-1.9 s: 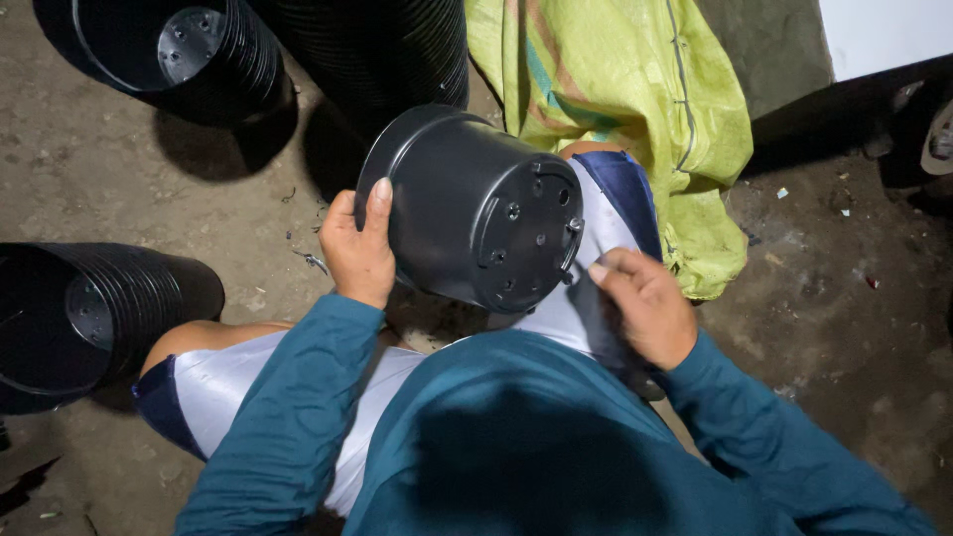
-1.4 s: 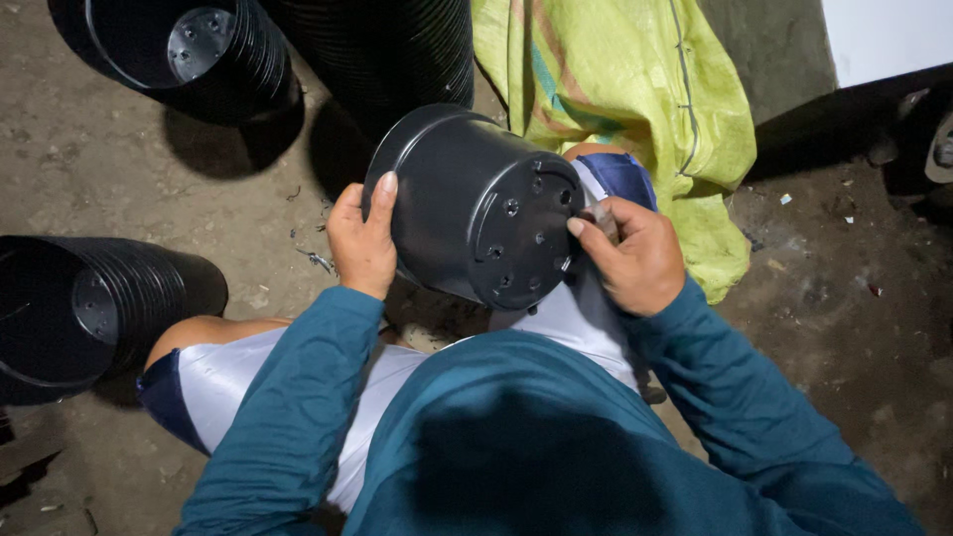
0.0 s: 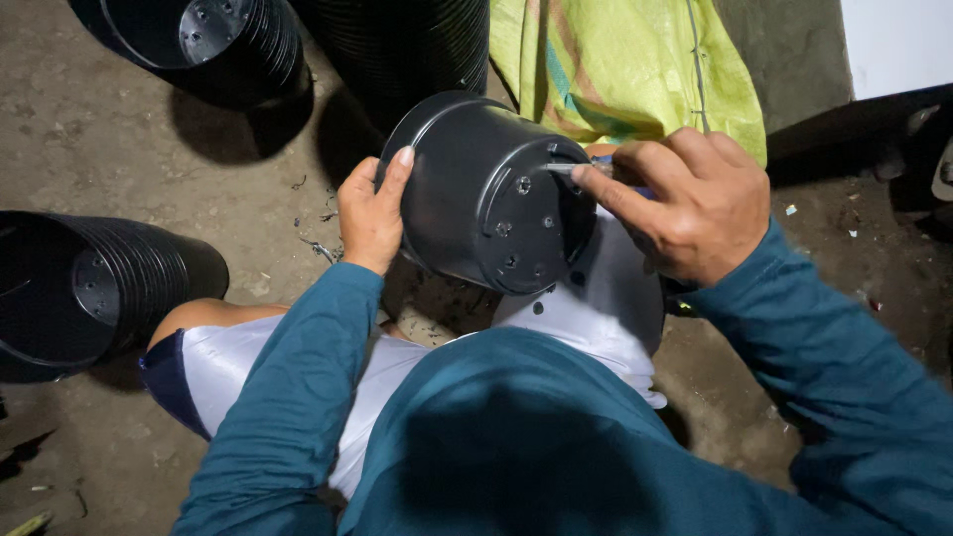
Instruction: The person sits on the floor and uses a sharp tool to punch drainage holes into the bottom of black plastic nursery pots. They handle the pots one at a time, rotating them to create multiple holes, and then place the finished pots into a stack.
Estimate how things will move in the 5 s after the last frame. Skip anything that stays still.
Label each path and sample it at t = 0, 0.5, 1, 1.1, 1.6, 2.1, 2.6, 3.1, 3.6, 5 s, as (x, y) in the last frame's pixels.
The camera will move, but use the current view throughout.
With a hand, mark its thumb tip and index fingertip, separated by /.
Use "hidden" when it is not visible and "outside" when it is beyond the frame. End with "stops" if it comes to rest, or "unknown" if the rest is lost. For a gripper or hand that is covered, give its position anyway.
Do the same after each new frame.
small metal knife: (569, 168) (580, 175) (587, 239) (589, 245) (599, 213) (582, 205) (595, 231) (583, 231) (593, 250) (631, 248)
black plastic nursery pot: (484, 192) (479, 191) (484, 191) (485, 186) (486, 184) (482, 188) (483, 180) (484, 180) (482, 181) (440, 189)
left hand: (407, 152)/(401, 185) (409, 155)/(402, 177) (408, 173)/(397, 180) (410, 176)/(396, 182) (414, 177)/(397, 188) (407, 169)/(398, 181) (396, 143)/(400, 182) (400, 142)/(397, 183) (397, 152)/(397, 182) (356, 156)/(362, 177)
right hand: (622, 192)/(576, 168) (604, 193)/(597, 167) (603, 233)/(570, 245) (606, 239)/(573, 251) (617, 218)/(590, 230) (645, 240)/(608, 193) (638, 270)/(608, 233) (638, 253)/(588, 223) (612, 257)/(608, 262) (609, 268)/(619, 276)

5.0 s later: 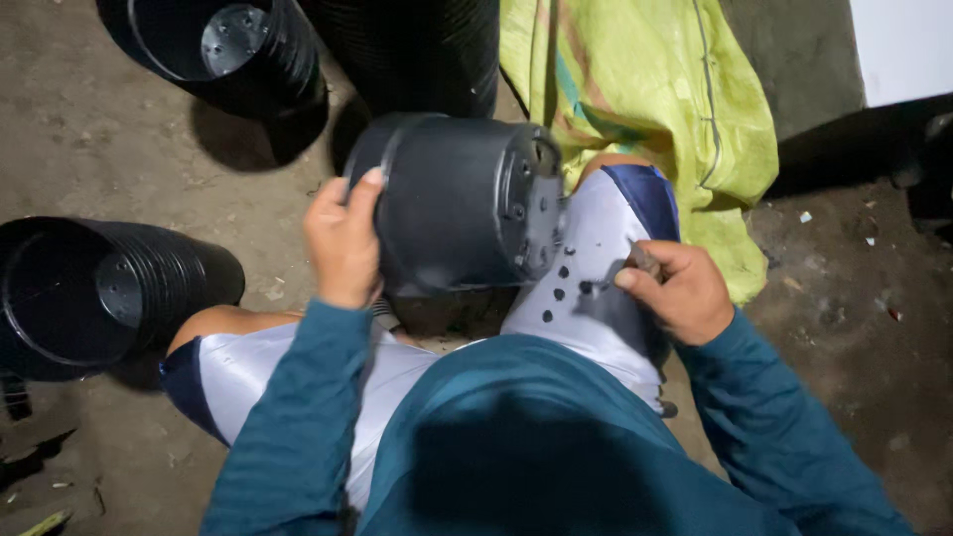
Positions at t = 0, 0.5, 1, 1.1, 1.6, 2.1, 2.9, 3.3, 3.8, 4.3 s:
small metal knife: (640, 258) (634, 246) (654, 237) (653, 234) (650, 235) (645, 228) (630, 228) (631, 227) (482, 218) (490, 189)
black plastic nursery pot: (453, 201) (421, 97) outside stops
black plastic nursery pot: (195, 27) (195, 27) (195, 27) (195, 27) (169, 11) (49, 23) (208, 134) (221, 138) (325, 190) (431, 215)
right hand: (619, 278)/(629, 286) (612, 261)/(620, 273) (633, 250)/(630, 255) (630, 246)/(629, 256) (627, 248)/(625, 256) (626, 244)/(624, 252) (611, 244)/(615, 257) (612, 244)/(619, 260) (516, 235)/(504, 211) (535, 209)/(496, 177)

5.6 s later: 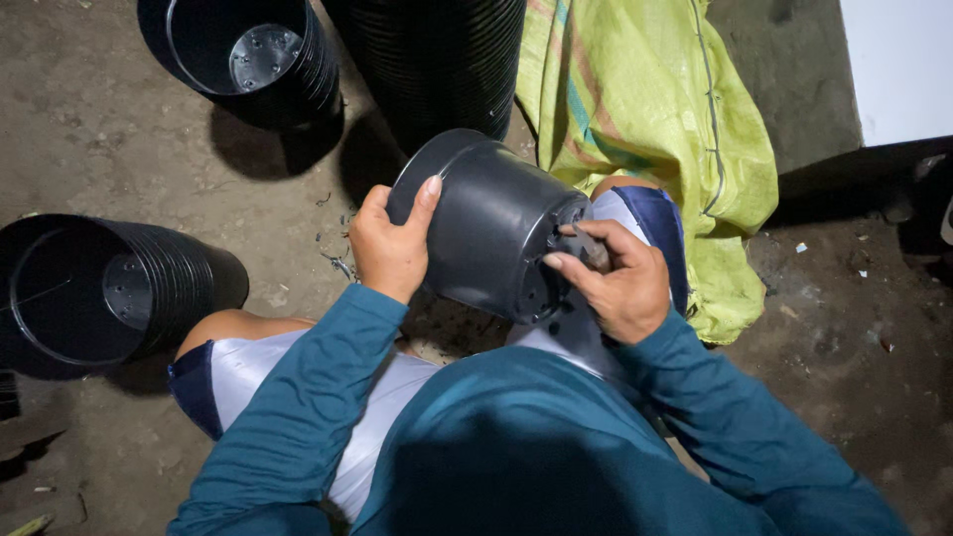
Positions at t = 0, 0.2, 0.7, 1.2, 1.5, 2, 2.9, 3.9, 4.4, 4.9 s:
small metal knife: (587, 246) (584, 234) (653, 231) (635, 237) (647, 237) (649, 240) (641, 234) (548, 220) (558, 229) (561, 289)
black plastic nursery pot: (488, 225) (489, 226) (270, 171) outside outside outside outside hidden hidden hidden
black plastic nursery pot: (231, 34) (231, 34) (231, 34) (231, 34) (231, 34) (222, 40) (230, 133) (488, 241) (488, 236) (495, 213)
left hand: (435, 184)/(417, 204) (434, 184)/(415, 207) (201, 173)/(182, 182) outside outside (287, 86)/(281, 97) (69, 77)/(101, 151) (429, 173)/(420, 214) (433, 172)/(411, 207) (437, 177)/(413, 199)
right hand: (559, 262)/(572, 237) (563, 238)/(563, 235) (616, 229)/(627, 241) (612, 232)/(620, 241) (619, 229)/(630, 238) (623, 228)/(632, 235) (618, 228)/(627, 228) (585, 240)/(563, 212) (584, 247)/(575, 223) (571, 281)/(555, 301)

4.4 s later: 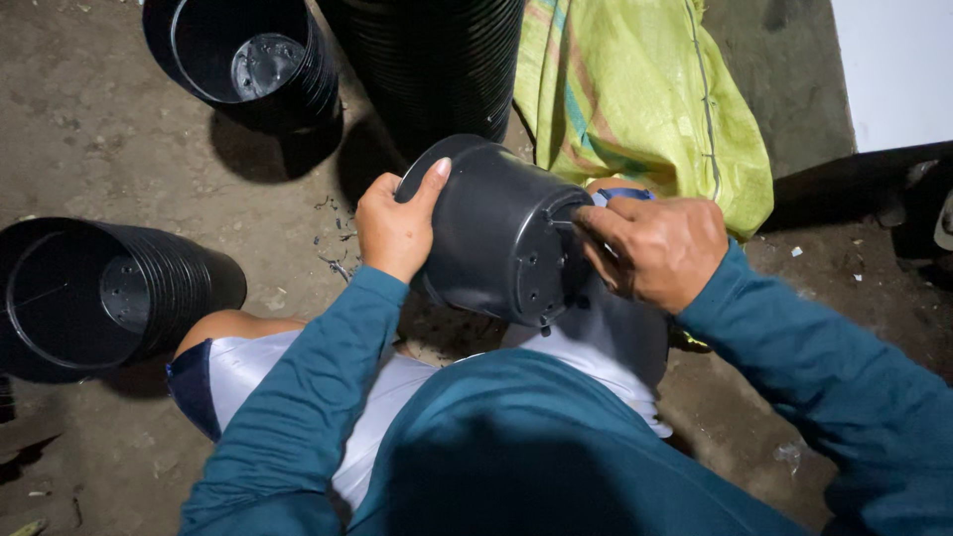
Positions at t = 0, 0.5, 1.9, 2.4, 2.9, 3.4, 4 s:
small metal knife: (567, 223) (569, 284) (573, 242) (621, 246) (601, 204) (601, 211) (600, 263)
black plastic nursery pot: (496, 231) (503, 201) (490, 195) (495, 202) (506, 205) (509, 201) (516, 197)
right hand: (593, 242)/(585, 218) (579, 276)/(562, 296) (565, 250)/(568, 240) (617, 248)/(618, 257) (633, 228)/(622, 200) (627, 232)/(615, 204) (614, 260)/(592, 278)

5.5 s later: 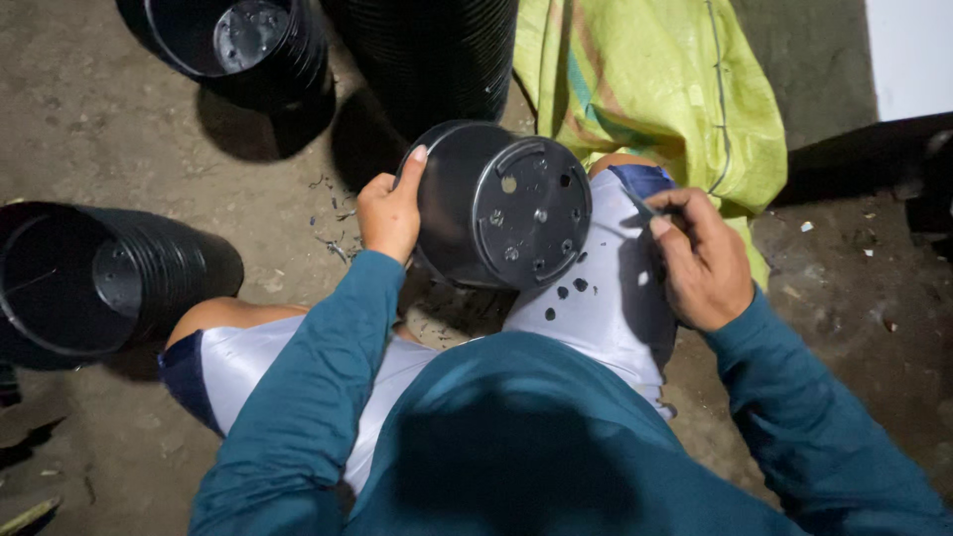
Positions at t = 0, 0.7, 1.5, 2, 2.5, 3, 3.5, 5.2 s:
small metal knife: (643, 207) (540, 255) (555, 280) (557, 279) (551, 272) (548, 290) (555, 282) (641, 236)
black plastic nursery pot: (496, 205) (497, 199) (497, 192) (500, 187) (500, 194) (498, 190) (496, 191) outside
left hand: (420, 153)/(406, 204) (421, 147)/(407, 201) (424, 144)/(409, 182) (429, 144)/(409, 175) (429, 146)/(409, 184) stops
right hand: (654, 222)/(651, 206) (595, 280)/(553, 249) (579, 290)/(567, 293) (576, 289)/(564, 293) (613, 305)/(570, 259) (563, 298)/(548, 322) (560, 296)/(542, 266) (611, 228)/(618, 230)

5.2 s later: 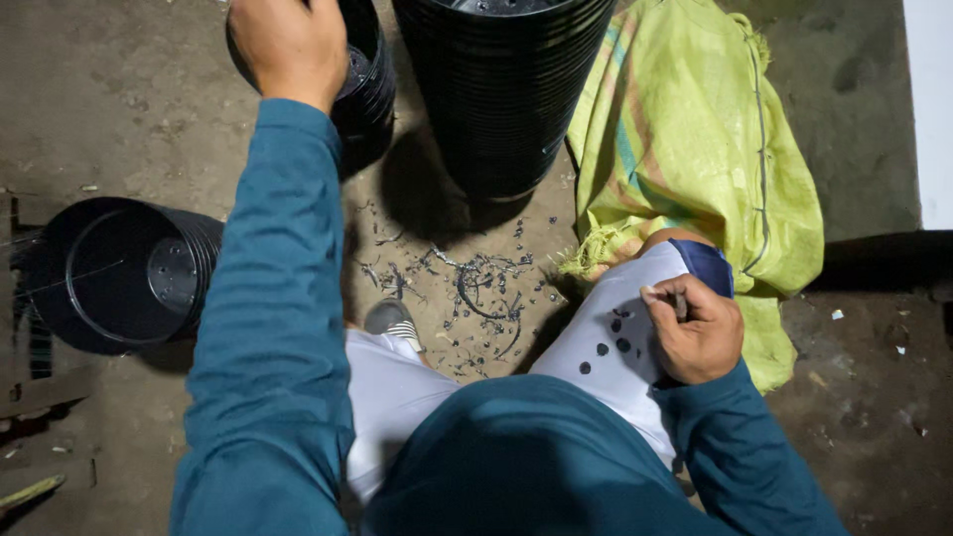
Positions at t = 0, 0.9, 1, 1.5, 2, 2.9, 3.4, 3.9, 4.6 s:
small metal knife: (679, 305) (678, 302) (678, 301) (658, 298) (608, 269) (616, 297) (616, 336) (628, 295) (620, 296)
black plastic nursery pot: (354, 52) (282, 17) (282, 37) (427, 214) (530, 268) (547, 259) (556, 242) stops
right hand: (650, 293)/(656, 296) (648, 290)/(656, 293) (648, 290)/(655, 293) (641, 291)/(630, 277) (642, 292)/(627, 265) (634, 311)/(619, 311) (633, 329)/(604, 342) (651, 307)/(627, 315) (687, 328)/(644, 277)

